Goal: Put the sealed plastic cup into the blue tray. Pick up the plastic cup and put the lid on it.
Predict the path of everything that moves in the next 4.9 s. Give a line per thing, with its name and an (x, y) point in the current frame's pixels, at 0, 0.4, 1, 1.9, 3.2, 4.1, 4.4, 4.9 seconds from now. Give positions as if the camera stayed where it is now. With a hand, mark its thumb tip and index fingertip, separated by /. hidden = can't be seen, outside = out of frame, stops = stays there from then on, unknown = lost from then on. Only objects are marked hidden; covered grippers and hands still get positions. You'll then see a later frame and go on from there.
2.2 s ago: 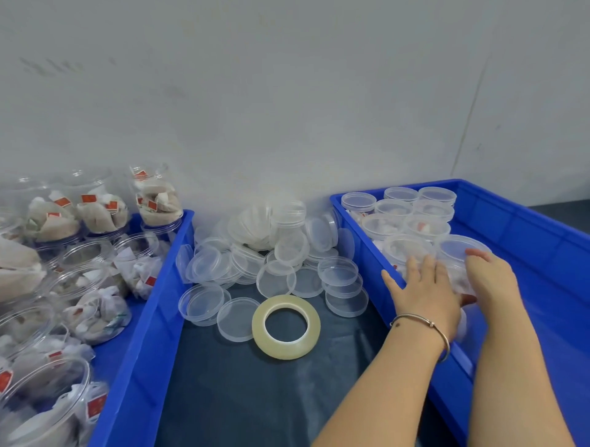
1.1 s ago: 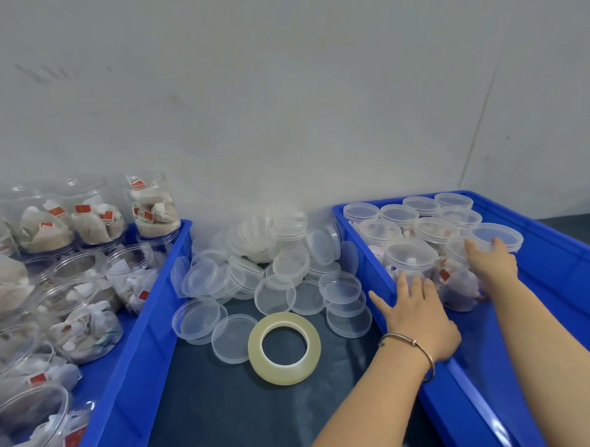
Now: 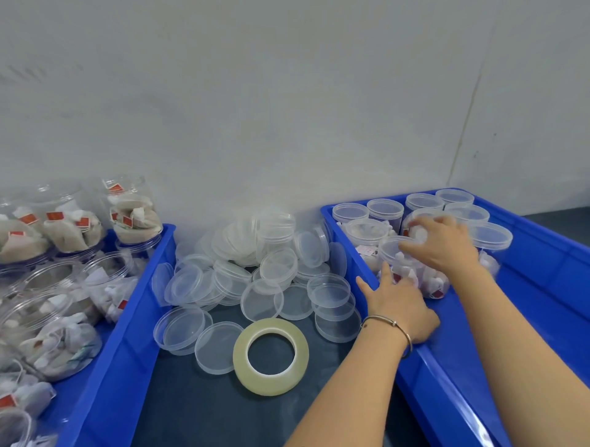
sealed clear cup of tea bags: (433, 273) (433, 264) (410, 239) (412, 244) hidden (394, 264) stops
clear plastic cup of tea bags: (15, 431) (15, 431) (15, 431) (15, 431) outside (189, 336) (179, 353) (244, 356)
round translucent lid: (220, 347) (220, 347) (220, 347) (220, 347) (220, 347) (230, 339) (233, 336) (292, 284)
left hand: (420, 306)/(411, 280) (421, 307)/(409, 298) (417, 300)/(405, 258) (406, 283)/(392, 258) (34, 417)/(15, 398) (196, 345)/(196, 340) (205, 364)/(179, 379) (263, 363)/(212, 310)
right hand: (395, 248)/(406, 229) (435, 241)/(444, 247) (405, 236)/(428, 238) (416, 246)/(433, 245) (79, 393)/(46, 390) (172, 397)/(186, 365) (215, 378)/(210, 346) (296, 278)/(290, 281)

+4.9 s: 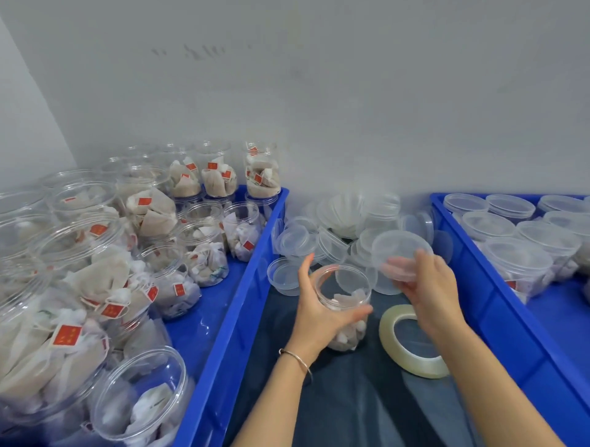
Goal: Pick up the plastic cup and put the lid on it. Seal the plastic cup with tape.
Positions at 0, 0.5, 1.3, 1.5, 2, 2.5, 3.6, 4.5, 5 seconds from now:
clear plastic cup of tea bags: (344, 308) (356, 319) (358, 321) (360, 312) (362, 310) hidden (360, 308) stops
round translucent lid: (402, 255) (350, 283) (350, 285) (361, 283) (362, 282) (366, 278) (359, 278) stops
roll of clear yellowish tape: (418, 341) (418, 341) (418, 341) (418, 341) (418, 341) (418, 341) (426, 262) (428, 273) (458, 287)
left hand: (368, 315)/(328, 260) (368, 324)/(349, 263) (363, 291)/(366, 262) (355, 287)/(366, 260) (378, 291)/(374, 269) unknown
right hand: (410, 249)/(403, 252) (332, 284)/(337, 262) (334, 296)/(331, 262) (335, 285)/(348, 259) (340, 286)/(358, 263) (355, 296)/(355, 268) (419, 278)/(412, 266) (418, 291)/(415, 272) (425, 301)/(411, 251)

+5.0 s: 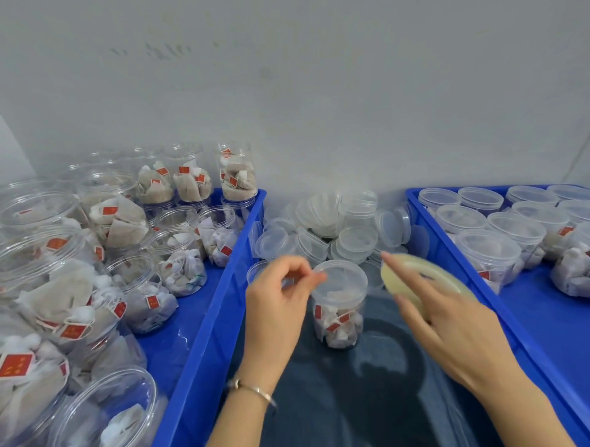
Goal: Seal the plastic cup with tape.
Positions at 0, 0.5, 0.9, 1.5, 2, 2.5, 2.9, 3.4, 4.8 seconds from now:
clear plastic cup of tea bags: (338, 311) (338, 311) (338, 311) (341, 305) (336, 300) (308, 310) (324, 329) (323, 325) (316, 306)
round translucent lid: (338, 280) (338, 280) (338, 280) (342, 277) (334, 280) (308, 284) (323, 301) (322, 298) (313, 281)
roll of clear yellowish tape: (427, 286) (419, 295) (417, 288) (414, 284) (407, 287) (416, 281) (381, 259) (344, 265) (368, 256)
left hand: (325, 276)/(314, 283) (309, 307)/(304, 316) (313, 301)/(305, 308) (320, 294)/(320, 272) (372, 322)/(332, 283) (329, 331)/(302, 286) (330, 355)/(310, 302) (323, 347)/(315, 263) (355, 284)/(340, 270)
right hand: (400, 300)/(384, 249) (380, 317)/(368, 275) (381, 311)/(366, 279) (385, 295)/(362, 266) (370, 294)/(356, 262) (413, 304)/(423, 309) (369, 271)/(377, 274) (339, 279)/(348, 283) (358, 274)/(365, 276)

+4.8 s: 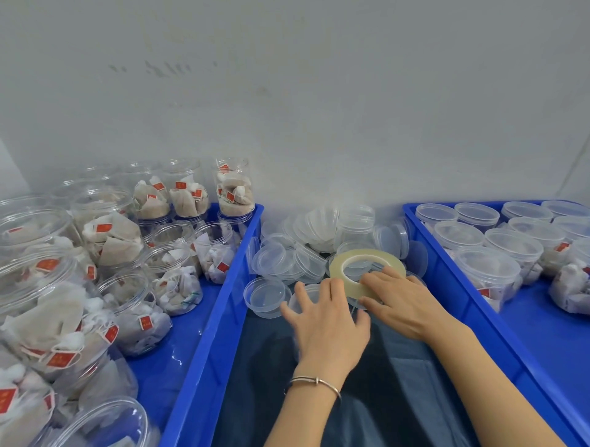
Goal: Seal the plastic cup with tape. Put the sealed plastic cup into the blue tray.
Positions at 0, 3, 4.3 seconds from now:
clear plastic cup of tea bags: (315, 327) (535, 272) hidden
round translucent lid: (313, 302) (538, 257) hidden
roll of clear yellowish tape: (367, 274) (371, 326) (371, 326)
left hand: (355, 304)/(339, 289) (526, 302)/(504, 296) (191, 271)/(167, 247)
right hand: (358, 293)/(365, 295) (544, 271)/(561, 283) (219, 264)/(203, 257)

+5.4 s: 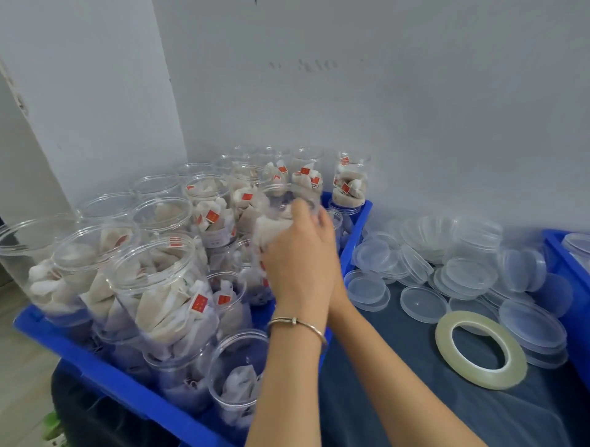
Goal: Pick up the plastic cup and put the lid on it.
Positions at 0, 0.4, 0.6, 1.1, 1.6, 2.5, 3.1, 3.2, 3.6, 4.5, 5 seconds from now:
clear plastic cup of tea bags: (284, 226) (413, 322) (419, 338) (423, 336) (427, 342) (428, 346) (425, 363) (426, 358) (428, 344) (431, 355) (435, 355)
round translucent lid: (425, 303) (425, 303) (425, 303) (423, 307) (447, 302) (431, 309) (434, 330) (431, 321) (437, 314) (439, 324) (441, 328)
left hand: (315, 206)/(305, 206) (445, 314)/(435, 319) (460, 359)/(443, 333) (458, 374)/(413, 304) (448, 364)/(421, 300) (437, 343)/(437, 317) (431, 380)/(442, 334) (444, 367)/(436, 325) (460, 371)/(429, 310) (460, 377)/(450, 325) (465, 394)/(426, 320)

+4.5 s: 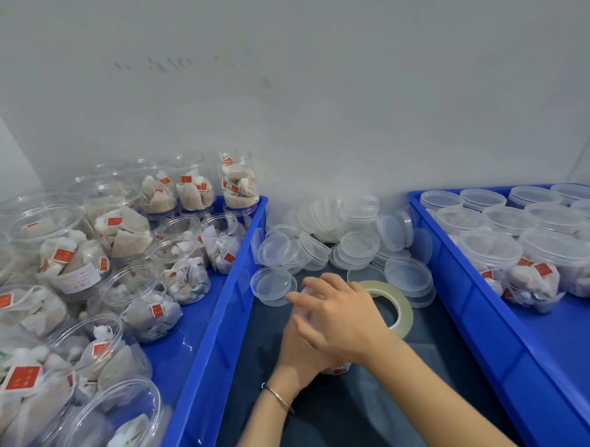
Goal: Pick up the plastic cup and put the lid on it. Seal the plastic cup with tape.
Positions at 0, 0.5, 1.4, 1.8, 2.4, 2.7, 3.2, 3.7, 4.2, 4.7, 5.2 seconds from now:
roll of clear yellowish tape: (380, 311) (380, 312) (386, 276) (389, 282) (401, 281) (398, 281) (393, 276) (410, 270) (429, 307) (418, 299) (412, 299)
clear plastic cup of tea bags: (327, 334) (330, 332) (345, 322) stops
round translucent lid: (323, 304) (328, 306) (343, 293) stops
left hand: (354, 344)/(338, 300) (357, 360)/(321, 301) (384, 272)/(375, 238) (361, 265)/(362, 255) (357, 263)/(358, 260) (356, 260)/(359, 264) (350, 262)/(355, 269) (365, 261)/(364, 261) (321, 329)/(319, 336) (318, 317)/(317, 322) (304, 302)/(314, 289)
right hand: (294, 323)/(289, 305) (384, 355)/(375, 325) (392, 298)/(387, 283) (391, 313)/(386, 294) (389, 298)/(395, 287) (383, 303)/(390, 289) (374, 287)/(381, 287) (394, 275)/(389, 259) (383, 324)/(372, 286) (376, 312)/(367, 283) (368, 312)/(362, 290)

